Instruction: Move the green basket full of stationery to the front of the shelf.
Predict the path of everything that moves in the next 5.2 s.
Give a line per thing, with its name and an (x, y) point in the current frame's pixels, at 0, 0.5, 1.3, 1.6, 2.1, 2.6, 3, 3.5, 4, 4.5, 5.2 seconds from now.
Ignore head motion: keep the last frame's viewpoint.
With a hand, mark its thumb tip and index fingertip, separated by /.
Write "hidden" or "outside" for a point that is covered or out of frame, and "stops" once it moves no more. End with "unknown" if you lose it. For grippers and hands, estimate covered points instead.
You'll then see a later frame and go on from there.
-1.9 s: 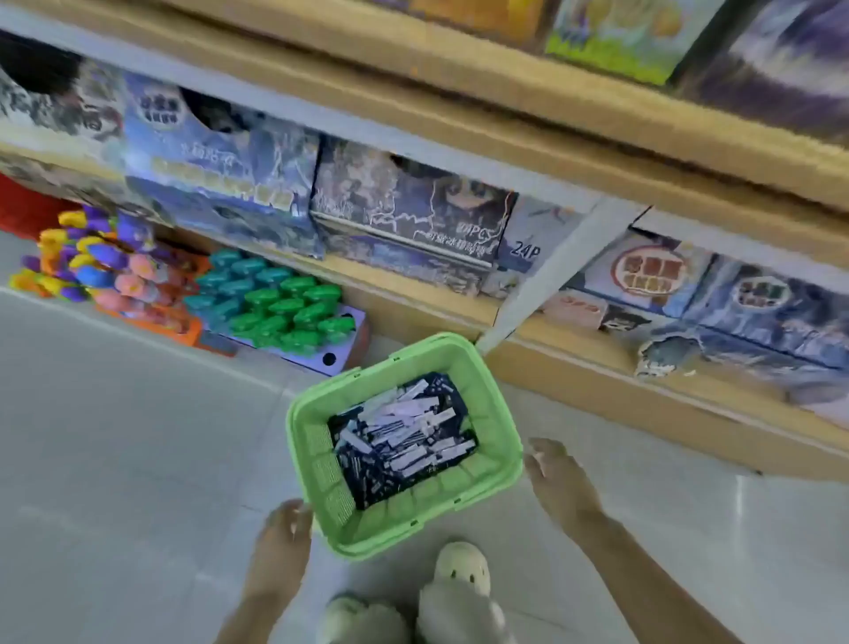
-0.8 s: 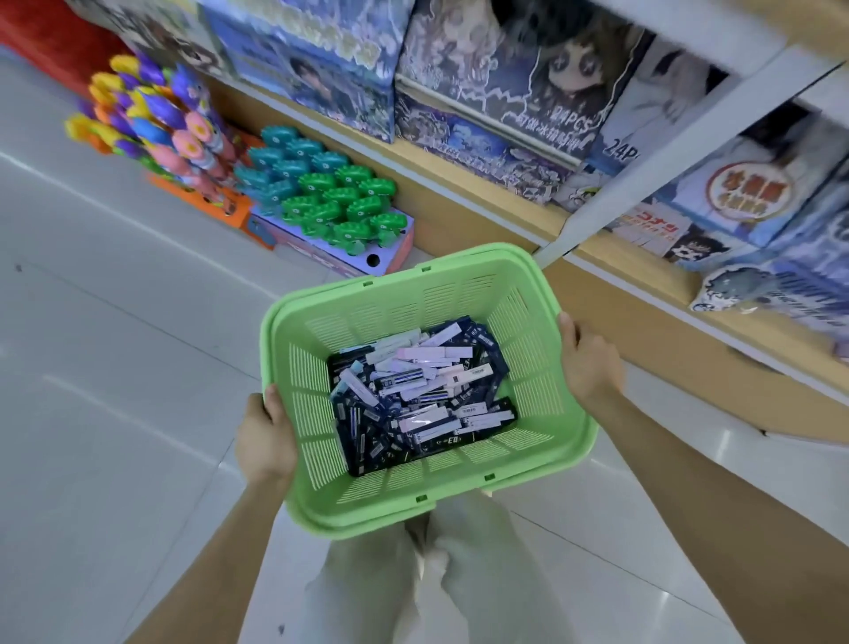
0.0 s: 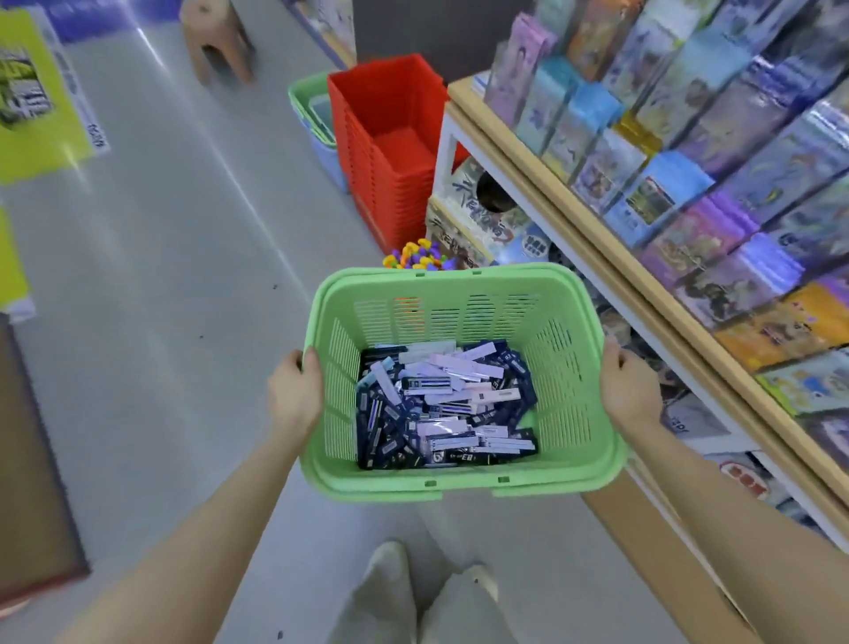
green plastic basket of stationery: (458, 385) (368, 264) (223, 85) (184, 36) outside outside outside outside outside outside outside
left hand: (307, 349)/(313, 376) (211, 252)/(217, 274) (78, 80)/(88, 94) (42, 16)/(51, 30) outside outside outside outside outside outside outside
right hand: (611, 337)/(611, 381) (499, 192)/(504, 231) (325, 20)/(333, 52) outside/(290, 9) outside outside outside outside outside outside outside

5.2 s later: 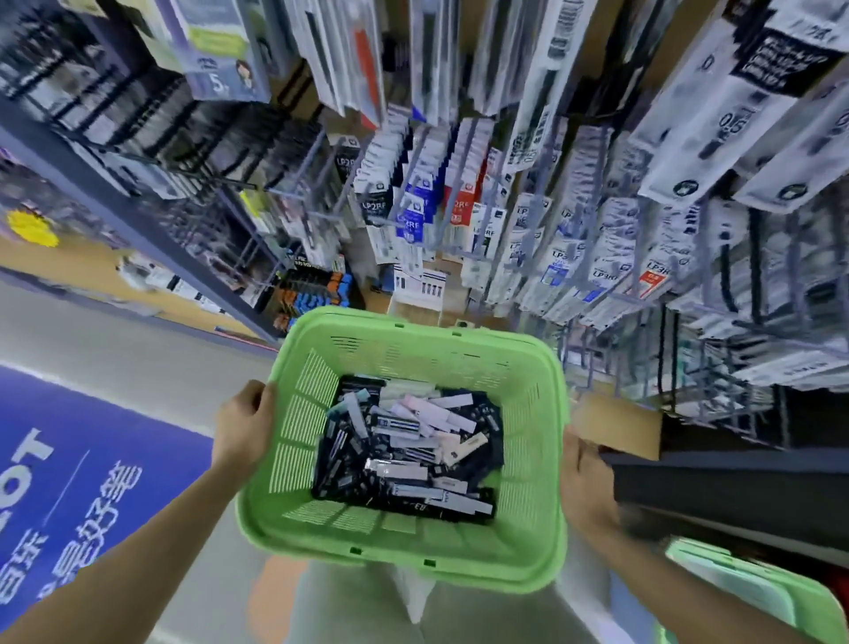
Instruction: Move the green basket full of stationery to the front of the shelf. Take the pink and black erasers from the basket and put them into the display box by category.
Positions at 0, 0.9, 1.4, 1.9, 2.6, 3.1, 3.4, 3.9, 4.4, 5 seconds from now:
green plastic basket of stationery: (409, 449) (421, 475) (412, 471) (412, 472) (411, 467) stops
left hand: (268, 382)/(270, 408) (301, 403)/(293, 427) (322, 397)/(317, 415) (348, 408)/(344, 419) (353, 416)/(352, 430) (358, 432)/(352, 426) (382, 444)/(391, 427) (405, 446)/(408, 431) (407, 458)/(405, 446) (395, 453)/(392, 452)
right hand: (571, 432)/(554, 453) (573, 495)/(561, 538) (532, 494)/(521, 526) (500, 490)/(487, 511) (490, 484)/(479, 500) (469, 489)/(486, 487) (447, 477)/(458, 464) (437, 468)/(453, 449) (437, 474)/(454, 466) (445, 484)/(446, 484)

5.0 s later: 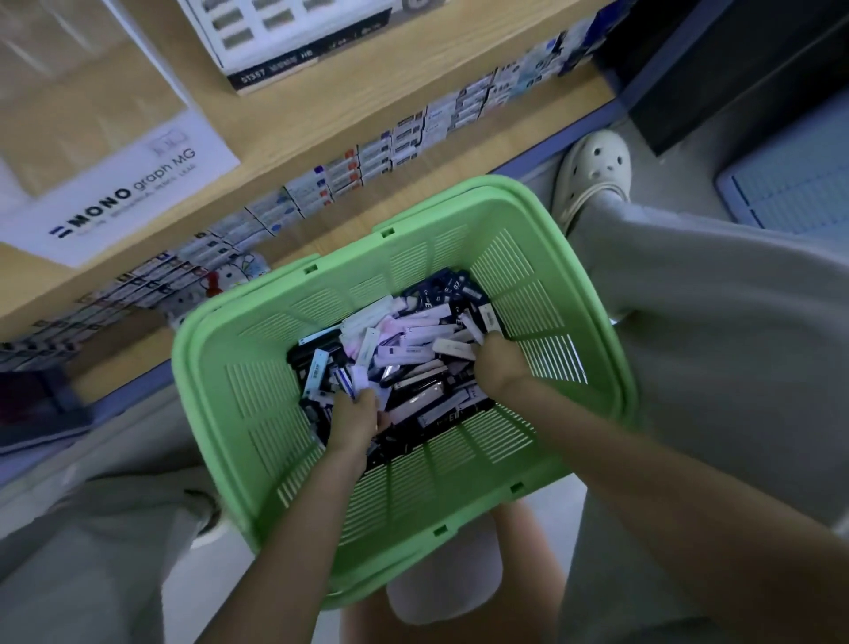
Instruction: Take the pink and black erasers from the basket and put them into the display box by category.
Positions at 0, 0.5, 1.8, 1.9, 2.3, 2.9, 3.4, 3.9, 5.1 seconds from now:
black case with blue and white stripes: hidden hidden hidden hidden (440, 343) (400, 355) (478, 425) (365, 240) outside
pink slim case: hidden hidden hidden hidden hidden (367, 391) (367, 478) outside outside
lavender slim case: (361, 381) (385, 394) (364, 410) (365, 409) (379, 407) (339, 402) (314, 473) outside outside
black case with blue and white stripes: hidden hidden hidden hidden hidden (284, 369) (211, 426) hidden hidden
pale pink slim case: hidden (356, 387) (334, 393) (335, 392) (351, 393) (294, 395) (241, 470) hidden outside
left hand: (367, 395)/(363, 396) (403, 369)/(398, 358) (366, 381)/(375, 383) (369, 381)/(371, 385) (400, 383)/(392, 391) (372, 357)/(368, 375) (379, 439)/(374, 404) unknown
right hand: (486, 351)/(485, 350) (395, 427)/(394, 401) (460, 389)/(463, 358) (453, 388)/(470, 373) (433, 360)/(445, 364) (418, 357)/(387, 326) (458, 479)/(483, 460) (301, 265)/(281, 127) outside

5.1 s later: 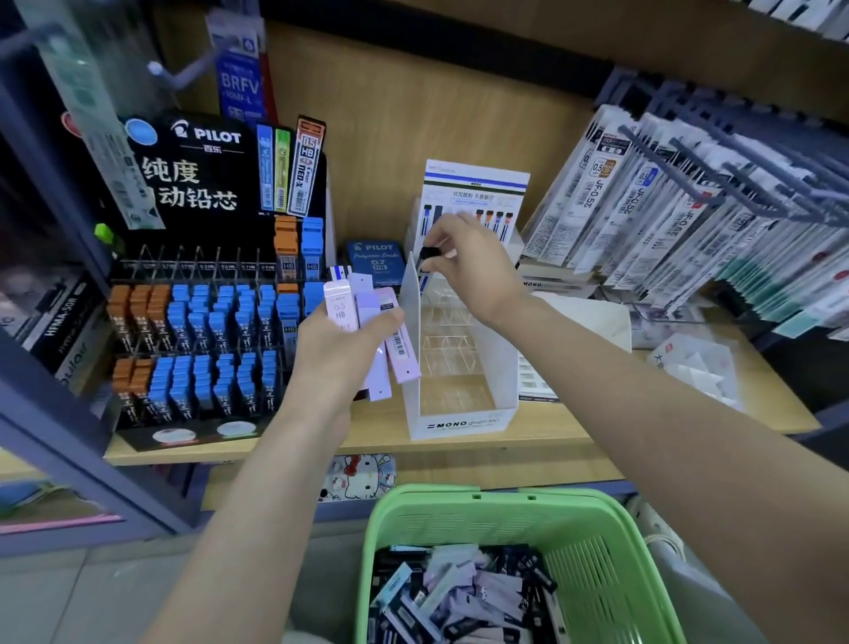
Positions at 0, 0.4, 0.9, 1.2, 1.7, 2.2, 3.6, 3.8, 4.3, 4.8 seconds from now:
pink slim case: (397, 337) (401, 336) (461, 329) (476, 319) (491, 242) (448, 265) stops
lavender slim case: (373, 345) (379, 344) (428, 365) (436, 366) (414, 351) (405, 348) (477, 292) (490, 255) (459, 270) hidden
pale lavender slim case: (362, 303) (364, 301) (407, 315) (436, 324) (408, 315) (390, 317) (408, 334) (406, 333) (403, 330) (423, 336)
black case with blue and white stripes: (341, 283) (343, 284) (420, 317) (420, 302) (390, 293) (370, 293) (394, 298) (388, 296) (386, 297) (405, 310)
pale pink slim case: (341, 309) (345, 311) (400, 334) (412, 330) (388, 318) (376, 317) (388, 320) (384, 318) (381, 314) (389, 319)
left hand: (395, 305)/(392, 298) (395, 305)/(396, 299) (458, 313)/(470, 338) (478, 340)/(471, 351) (437, 307)/(431, 316) (411, 314)/(412, 316) (433, 313)/(440, 332) (426, 309)/(428, 316) (414, 310)/(420, 313) (439, 311)/(439, 304)
right hand: (428, 260)/(427, 246) (433, 239)/(437, 221) (472, 288)/(454, 286) (510, 297)/(484, 282) (500, 228)/(514, 223) (455, 253)/(459, 242) (501, 268)/(493, 271) (515, 237)/(508, 238) (470, 252)/(470, 242) (445, 260)/(448, 263)

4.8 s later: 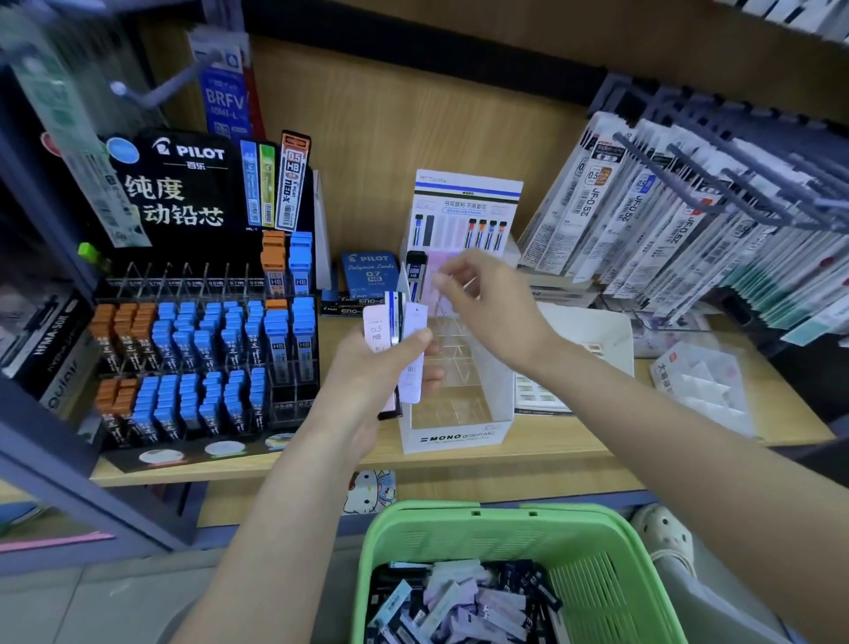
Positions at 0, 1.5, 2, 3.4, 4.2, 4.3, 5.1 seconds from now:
pale lavender slim case: (413, 352) (486, 319) (427, 305) (454, 278) (451, 279) (444, 284) (444, 284)
black case with blue and white stripes: (394, 325) (386, 311) (377, 299) (376, 302) (411, 306) (418, 314) (459, 355)
pale pink slim case: (378, 335) (374, 326) (362, 316) (369, 314) (392, 324) (397, 329) (388, 325)
left hand: (429, 326)/(429, 319) (414, 319)/(422, 317) (409, 277)/(428, 307) (405, 306)/(414, 306) (423, 320)/(445, 326) (431, 323)/(442, 318) (438, 310)/(422, 309)
right hand: (435, 273)/(440, 275) (476, 314)/(465, 312) (457, 319)/(418, 275) (466, 279)/(471, 249) (466, 257)/(465, 246) (461, 246)/(459, 261) (437, 357)/(442, 347)

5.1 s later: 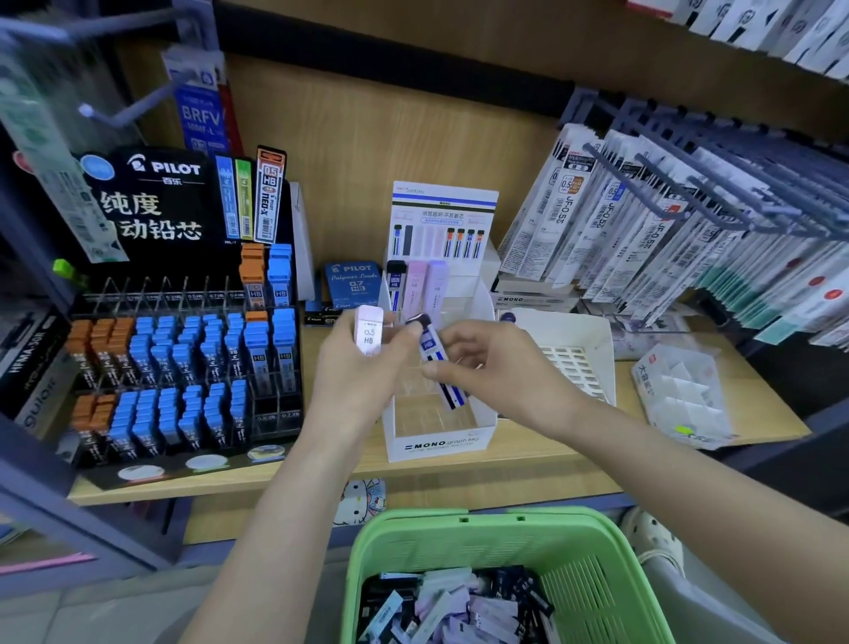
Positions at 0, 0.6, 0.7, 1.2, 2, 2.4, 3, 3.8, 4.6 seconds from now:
black case with blue and white stripes: (439, 363) (408, 279) (401, 287) (398, 286) stops
pale pink slim case: (369, 335) (350, 345) (352, 347) (352, 350) (411, 333) (421, 317) (413, 318) (424, 287) (418, 293)
black case with green mark: hidden hidden hidden hidden (356, 359) (373, 368) (367, 364) (366, 346) (374, 345)
left hand: (418, 319)/(402, 318) (358, 317)/(363, 323) (360, 319)/(364, 324) (341, 320)/(365, 319) (380, 320)/(372, 323) (392, 310)/(395, 327) (377, 306)/(389, 327) (360, 324)/(370, 320) (372, 326)/(383, 318)
right hand: (418, 365)/(422, 356) (411, 260)/(411, 252) (402, 277)/(405, 264) (405, 272)/(401, 255) (431, 340)/(429, 312) (423, 296)/(433, 302) (422, 300)/(429, 298) (423, 269)/(426, 250) (416, 276)/(416, 251)

